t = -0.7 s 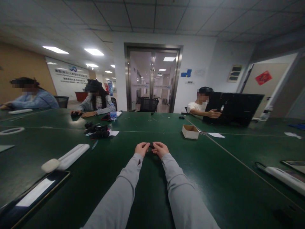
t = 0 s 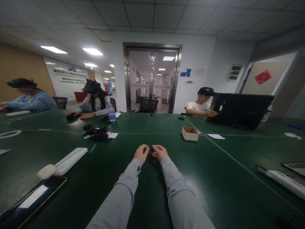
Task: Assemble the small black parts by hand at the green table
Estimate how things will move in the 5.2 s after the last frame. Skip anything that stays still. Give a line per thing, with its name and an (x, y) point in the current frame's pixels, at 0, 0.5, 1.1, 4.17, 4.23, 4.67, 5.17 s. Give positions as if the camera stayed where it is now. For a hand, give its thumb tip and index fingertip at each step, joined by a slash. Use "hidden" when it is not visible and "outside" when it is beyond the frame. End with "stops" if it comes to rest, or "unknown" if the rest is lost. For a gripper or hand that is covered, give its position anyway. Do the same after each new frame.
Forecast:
left hand: (149, 149)/(149, 150) (147, 146)/(149, 147) (146, 146)/(147, 148) (158, 145)/(158, 141) (152, 144)/(151, 140) (146, 148)/(146, 148) (147, 151)/(146, 148)

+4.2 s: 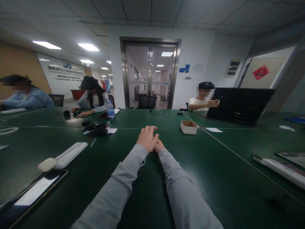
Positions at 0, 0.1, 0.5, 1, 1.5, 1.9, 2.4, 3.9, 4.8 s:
left hand: (157, 136)/(158, 132) (152, 136)/(151, 132) (146, 141)/(145, 141) stops

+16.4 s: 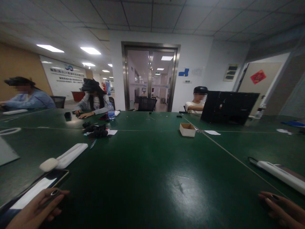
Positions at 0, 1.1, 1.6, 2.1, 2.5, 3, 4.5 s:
small black cylindrical part with metal ring: hidden (230, 183) (174, 156) (158, 146) (155, 144) (153, 145) (151, 144)

